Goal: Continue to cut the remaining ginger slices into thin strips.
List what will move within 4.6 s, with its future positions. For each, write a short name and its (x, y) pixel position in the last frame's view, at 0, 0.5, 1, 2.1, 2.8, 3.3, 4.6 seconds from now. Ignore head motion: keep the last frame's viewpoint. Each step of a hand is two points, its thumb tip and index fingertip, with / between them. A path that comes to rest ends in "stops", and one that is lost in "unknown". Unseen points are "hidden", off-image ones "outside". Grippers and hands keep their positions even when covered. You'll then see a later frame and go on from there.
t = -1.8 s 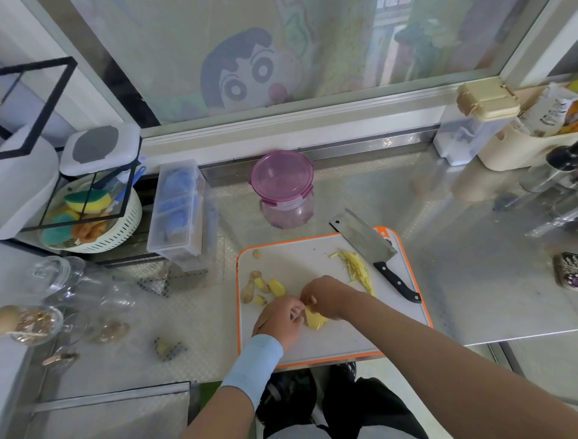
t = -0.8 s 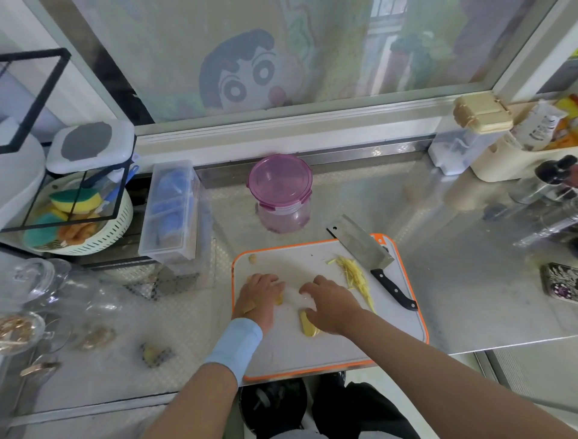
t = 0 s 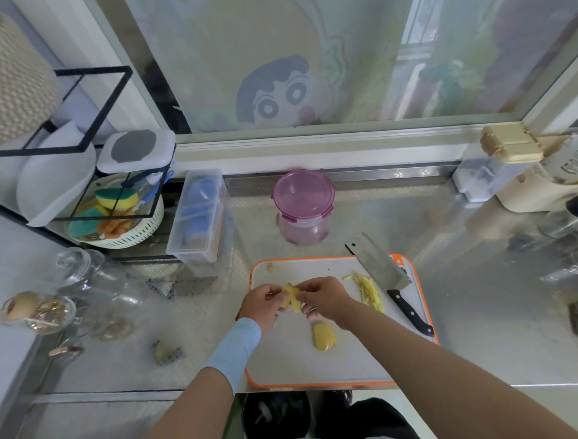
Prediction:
stack of ginger slices: (324, 336) (324, 336) (324, 336) (323, 340) (325, 339) (332, 337) (333, 325)
thin ginger slice: (293, 294) (284, 296) (280, 295) hidden hidden hidden hidden
small ginger slice: (294, 304) (269, 298) (273, 296) (281, 295) stops
left hand: (286, 292)/(285, 296) (266, 298)/(268, 295) (275, 299)/(272, 300) (313, 327)/(311, 327) (323, 347)/(324, 326) (326, 361)/(334, 330) (324, 319)/(333, 307)
right hand: (301, 297)/(297, 295) (287, 289)/(285, 291) (288, 284)/(290, 277) (340, 339)/(329, 316) (327, 344)/(322, 318) (335, 336)/(335, 329) (341, 326)/(341, 328)

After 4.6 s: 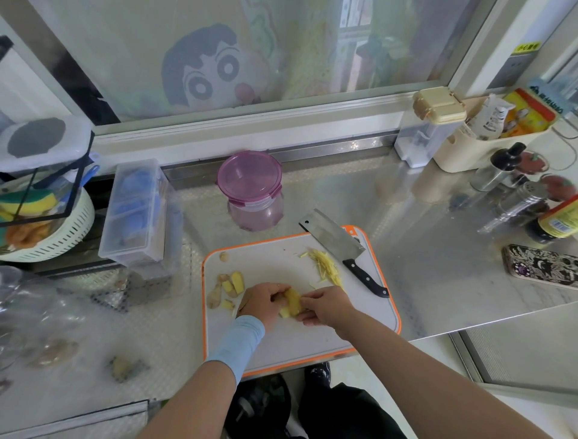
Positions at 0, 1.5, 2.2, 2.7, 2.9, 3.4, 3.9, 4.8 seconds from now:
cleaver with black handle: (337, 241) (337, 241) (337, 241) (337, 241) (337, 241) (337, 241) (337, 241) (301, 258)
left hand: (283, 299)/(291, 286) (294, 312)/(295, 294) (295, 313)/(294, 295) (294, 314)/(292, 297) (293, 312)/(292, 298) (278, 311)/(287, 306) (282, 300)/(282, 306) (267, 329)/(286, 314)
right hand: (300, 303)/(300, 305) (313, 301)/(304, 310) (302, 299)/(306, 302) (305, 301)/(307, 302) (307, 300)/(308, 299) (297, 297)/(294, 294) (323, 273)/(316, 273) (324, 279)/(317, 264)

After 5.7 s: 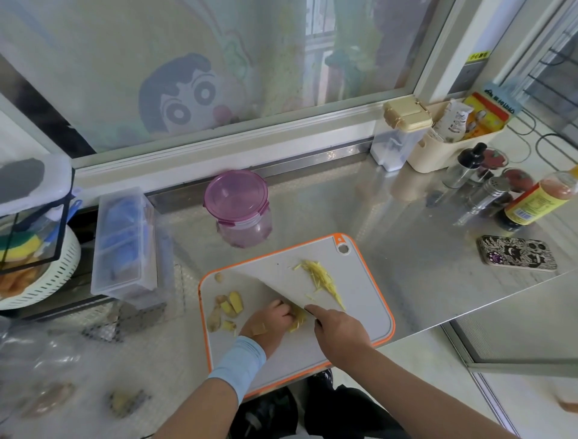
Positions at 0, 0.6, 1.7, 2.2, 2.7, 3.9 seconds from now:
cleaver with black handle: (285, 294) (291, 302) (295, 305) (288, 302) (295, 306) (289, 303)
left hand: (275, 335)/(290, 327) (287, 335)/(303, 319) (284, 328)/(298, 320) (289, 323)/(298, 314) (287, 329)/(298, 323) (284, 329)/(299, 320)
right hand: (319, 315)/(306, 301) (326, 328)/(314, 308) (350, 350)/(319, 315) (338, 333)/(315, 315) (346, 344)/(320, 322) (336, 335)/(321, 327)

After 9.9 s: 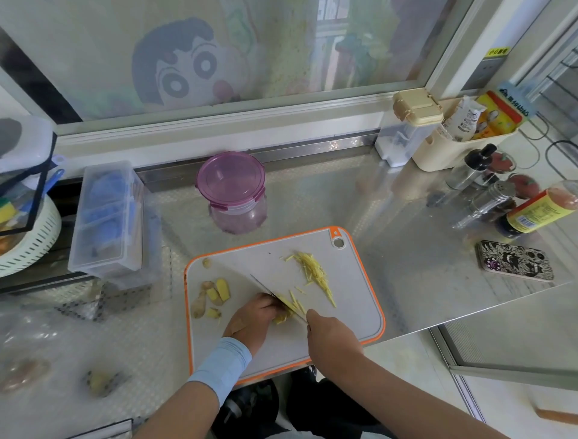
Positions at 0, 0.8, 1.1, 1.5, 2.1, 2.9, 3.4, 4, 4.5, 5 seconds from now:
cleaver with black handle: (282, 300) (276, 296) (272, 295) (274, 295) (276, 298) (275, 297) (278, 302) (275, 301) (265, 289) (271, 294)
left hand: (270, 315)/(287, 312) (279, 313)/(289, 312) (280, 312)/(293, 314) (275, 310)/(287, 312) (279, 313)/(291, 314) stops
right hand: (320, 332)/(315, 328) (312, 327)/(305, 320) (312, 326)/(305, 322) (310, 326)/(303, 319) (312, 329)/(305, 322) (313, 329)/(306, 322) (321, 339)/(312, 329) (316, 334)/(307, 326) (303, 323)/(294, 308) (309, 326)/(300, 316)

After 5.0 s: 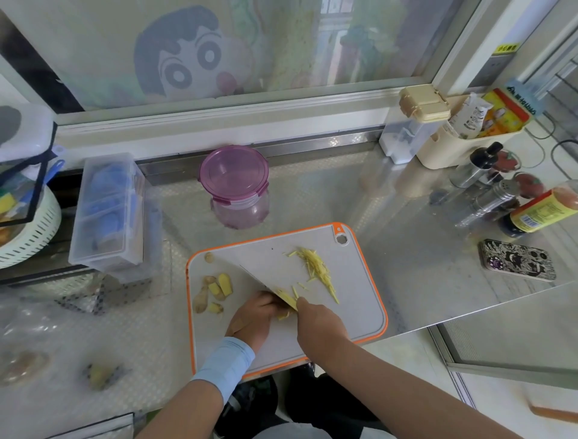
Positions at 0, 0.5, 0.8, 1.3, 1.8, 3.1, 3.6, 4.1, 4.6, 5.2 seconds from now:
right hand: (311, 323)/(303, 312) (321, 331)/(313, 323) (316, 327)/(307, 318) (317, 328)/(307, 319) (320, 330)/(312, 324) (319, 329)/(312, 326) (308, 320)/(300, 311) (310, 323)/(303, 317) (319, 332)/(309, 324) (318, 328)/(308, 320)

